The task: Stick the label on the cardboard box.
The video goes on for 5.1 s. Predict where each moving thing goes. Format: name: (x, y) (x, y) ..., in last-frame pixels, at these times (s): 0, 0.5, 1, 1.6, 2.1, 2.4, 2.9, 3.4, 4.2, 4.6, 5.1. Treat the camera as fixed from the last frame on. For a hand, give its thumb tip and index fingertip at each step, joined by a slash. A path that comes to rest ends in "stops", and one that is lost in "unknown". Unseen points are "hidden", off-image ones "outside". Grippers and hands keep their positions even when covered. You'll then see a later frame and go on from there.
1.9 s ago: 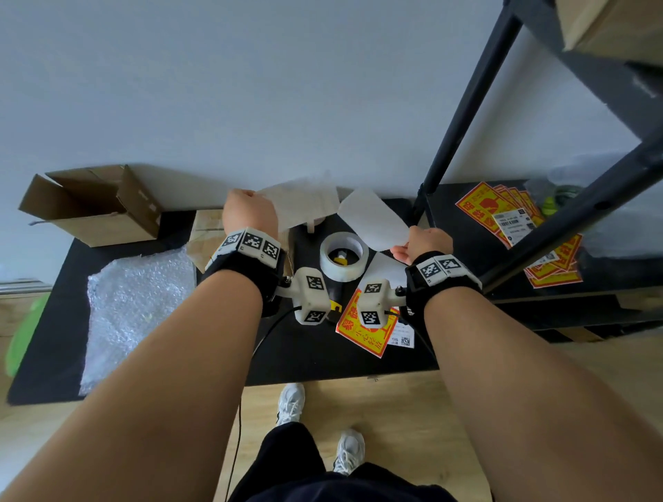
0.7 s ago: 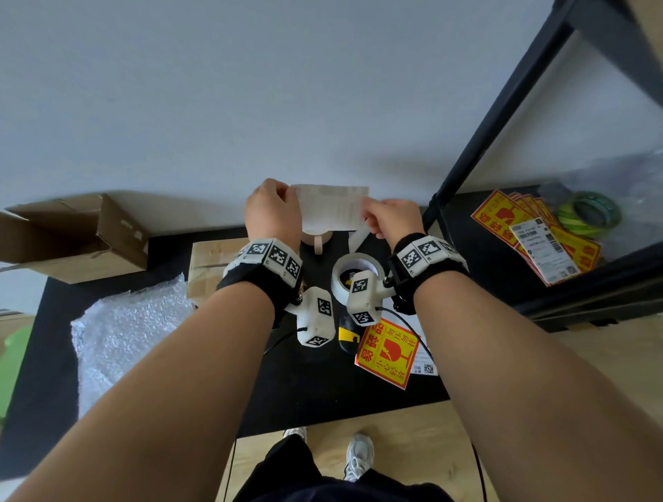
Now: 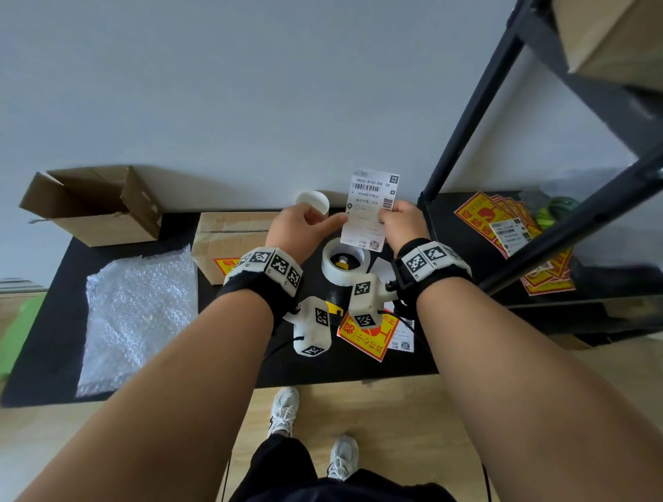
white shipping label: (370, 210) (317, 240) (255, 214) (244, 233) (245, 230) (246, 231) (245, 233) (245, 233) (240, 233) (247, 234) (246, 235)
left hand: (344, 213)/(323, 222) (287, 211)/(285, 218) (221, 202)/(221, 210) (208, 227)/(209, 240) (210, 224)/(211, 237) (211, 226)/(212, 240) (214, 227)/(212, 243) (213, 227)/(208, 242) (222, 245)/(226, 219) (223, 243)/(218, 218) (228, 244)/(215, 219)
right hand: (382, 215)/(373, 211) (323, 232)/(323, 223) (282, 216)/(281, 214) (267, 223)/(279, 210) (271, 220)/(279, 209) (273, 219)/(279, 210) (272, 219)/(276, 213) (273, 220)/(277, 213) (253, 231)/(252, 219) (259, 241)/(277, 215) (260, 258)/(272, 229)

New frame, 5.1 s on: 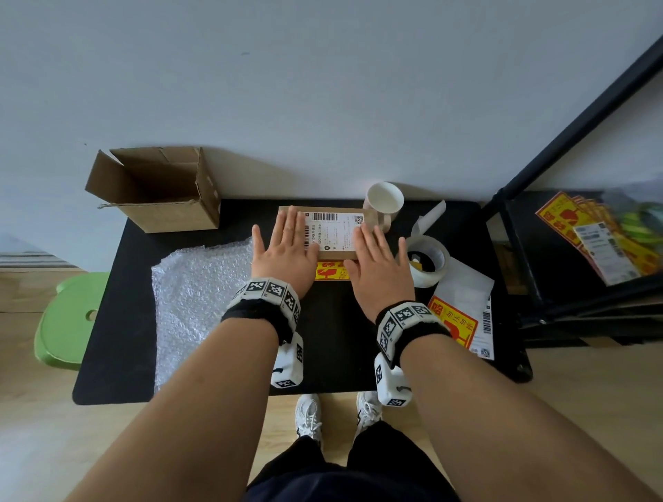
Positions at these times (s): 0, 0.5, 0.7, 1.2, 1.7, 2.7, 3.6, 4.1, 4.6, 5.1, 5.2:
white shipping label: (333, 232) (331, 230) (331, 236) (324, 238) (331, 238) (321, 223) (266, 180) stops
sealed cardboard box with fragile sticker: (329, 243) (330, 245) (333, 248) (324, 247) (332, 248) (322, 233) (267, 193) stops
left hand: (315, 241)/(297, 213) (308, 233)/(293, 202) (306, 223)/(294, 198) (314, 234)/(308, 207) (321, 230)/(321, 203) (297, 221)/(272, 230) (216, 210)/(218, 197) (192, 211)/(200, 204) (104, 207)/(100, 187) (94, 185)/(92, 180) (86, 185)/(92, 185)
right hand: (349, 258)/(359, 226) (353, 233)/(366, 222) (343, 246)/(366, 239) (335, 229)/(331, 201) (341, 231)/(369, 234) (338, 231)/(359, 233) (295, 190)/(308, 190) (293, 182)/(303, 168) (219, 167)/(222, 162) (188, 176)/(203, 184) (196, 177)/(203, 184)

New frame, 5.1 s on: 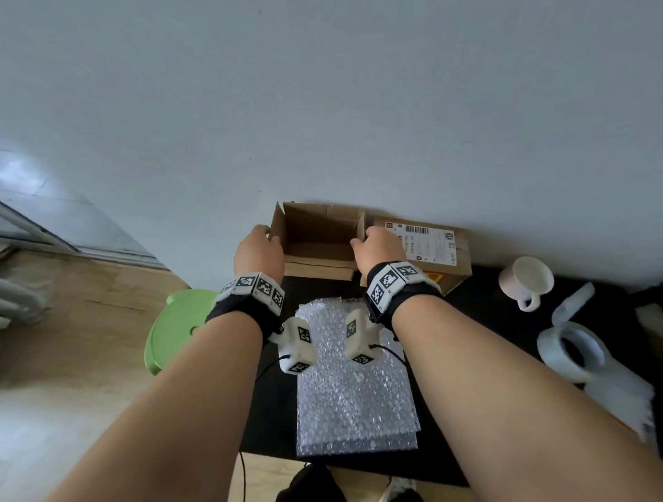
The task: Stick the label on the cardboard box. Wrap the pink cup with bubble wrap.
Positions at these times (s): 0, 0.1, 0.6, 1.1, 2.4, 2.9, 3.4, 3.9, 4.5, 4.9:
open empty cardboard box: (318, 241) (318, 241) (324, 211) (486, 266) (505, 337) stops
clear bubble wrap sheet: (352, 378) (352, 378) (352, 378) (352, 378) (352, 378) (348, 377) (343, 350) (331, 383) (330, 373) (357, 387)
left hand: (272, 236)/(264, 228) (265, 235)/(263, 232) (248, 198)/(255, 203) (418, 248)/(421, 254) (315, 366)/(313, 340) (308, 407)/(294, 383) (285, 350)/(294, 348) (274, 354)/(284, 369) (263, 338)/(267, 332) (375, 335)/(346, 330)
right hand: (355, 236)/(362, 243) (361, 237)/(363, 244) (395, 204)/(393, 209) (576, 268)/(572, 270) (442, 321)/(431, 305) (400, 390)/(406, 371) (405, 355)/(408, 344) (387, 363)/(392, 324) (376, 377)/(366, 379) (367, 372)/(360, 372)

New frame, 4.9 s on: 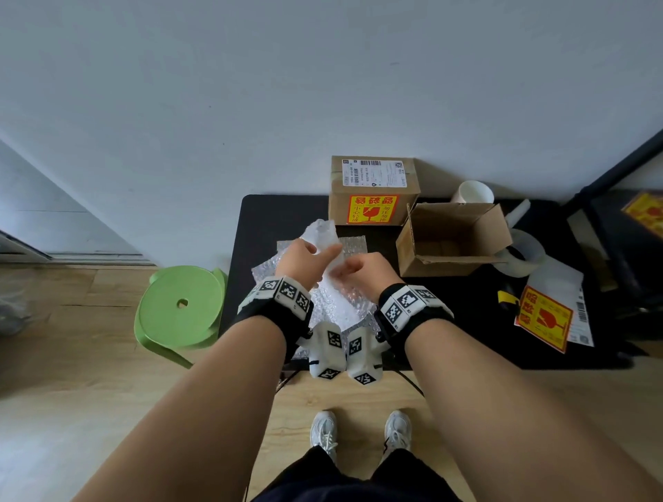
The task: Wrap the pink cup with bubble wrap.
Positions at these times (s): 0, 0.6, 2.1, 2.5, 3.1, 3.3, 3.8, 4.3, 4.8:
clear bubble wrap sheet: (329, 285) (332, 274) (476, 169) (470, 165) (469, 162) (473, 162) (491, 188) (427, 209) (405, 228)
pink cup: (473, 194) (473, 194) (467, 197) (452, 205) (446, 208) (448, 206) (464, 163) (382, 170) (354, 208)
left hand: (340, 243)/(316, 250) (307, 266)/(307, 255) (374, 213)/(354, 220) (377, 226)/(376, 237) (376, 229)/(378, 235) (377, 227)/(378, 235) (370, 219)/(372, 233) (343, 237)/(346, 232) (336, 233)/(337, 229)
right hand: (338, 278)/(331, 277) (335, 253)/(340, 273) (497, 183)/(494, 180) (465, 195)/(480, 183) (465, 202)/(473, 188) (466, 203)/(474, 188) (469, 158)/(501, 140) (398, 162)/(414, 138) (372, 188)/(365, 194)

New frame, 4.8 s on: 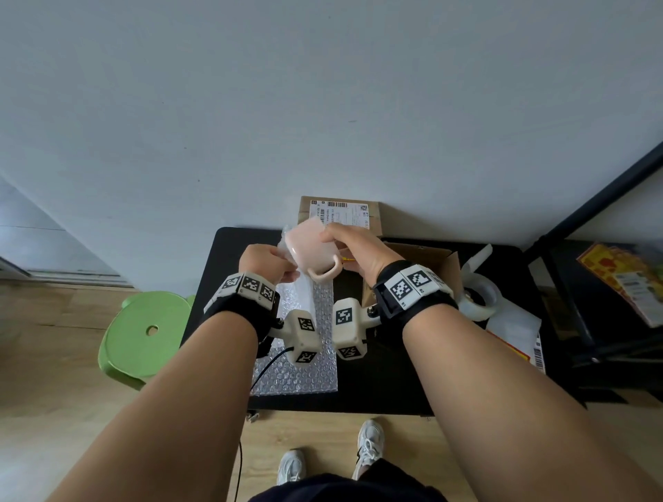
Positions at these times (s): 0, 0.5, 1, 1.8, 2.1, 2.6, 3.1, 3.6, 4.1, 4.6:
clear bubble wrap sheet: (301, 288) (311, 292) (305, 282) (282, 267) (281, 272) (288, 275) (289, 288) (287, 296) stops
pink cup: (312, 248) (316, 260) (324, 260) (300, 285) (299, 298) (302, 300) (301, 304) (289, 298) (275, 291) (275, 290)
left hand: (293, 272)/(294, 268) (292, 267)/(297, 265) (289, 256)/(296, 258) (286, 286)/(285, 290) (286, 290)/(284, 295) (288, 311)/(281, 304) (305, 287)/(300, 297) (262, 310)/(236, 302) (277, 303)/(247, 299) (278, 296)/(252, 300)
right hand: (316, 236)/(316, 239) (319, 247)/(320, 248) (312, 258)/(336, 239) (290, 303)/(314, 267) (291, 318)/(304, 289) (304, 318)/(316, 327) (307, 304)/(308, 312) (312, 306)/(310, 315) (305, 309)/(298, 303) (300, 289)/(302, 305)

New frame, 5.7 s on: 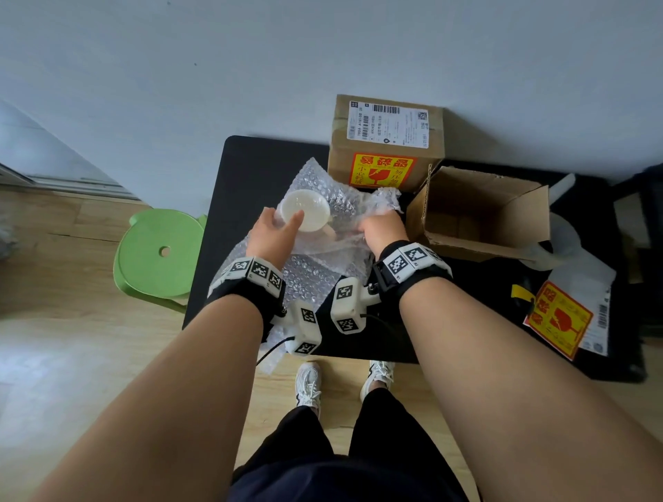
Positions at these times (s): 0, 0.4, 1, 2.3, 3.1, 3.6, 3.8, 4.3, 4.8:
clear bubble wrap sheet: (331, 215) (323, 214) (333, 215) (373, 145) (383, 150) (385, 163) (384, 167) (357, 172) (379, 168)
clear bubble wrap sheet: (295, 285) (295, 285) (250, 271) (308, 325) stops
pink cup: (306, 212) (306, 214) (314, 226) (354, 195) (353, 212) (365, 221) (382, 225) (358, 221) (369, 226)
left hand: (298, 209)/(278, 210) (254, 235)/(256, 224) (289, 263)/(271, 231) (338, 126)/(336, 135) (324, 134)/(331, 144) (339, 130)/(344, 150) (347, 157)/(364, 171) (333, 143)/(336, 163) (387, 132)/(370, 151)
right hand: (361, 226)/(364, 226) (334, 234)/(349, 239) (369, 212)/(366, 208) (405, 149)/(399, 147) (439, 139)/(427, 147) (418, 156)/(427, 163) (432, 159)/(436, 151) (401, 177)/(378, 168) (393, 184)/(402, 172)

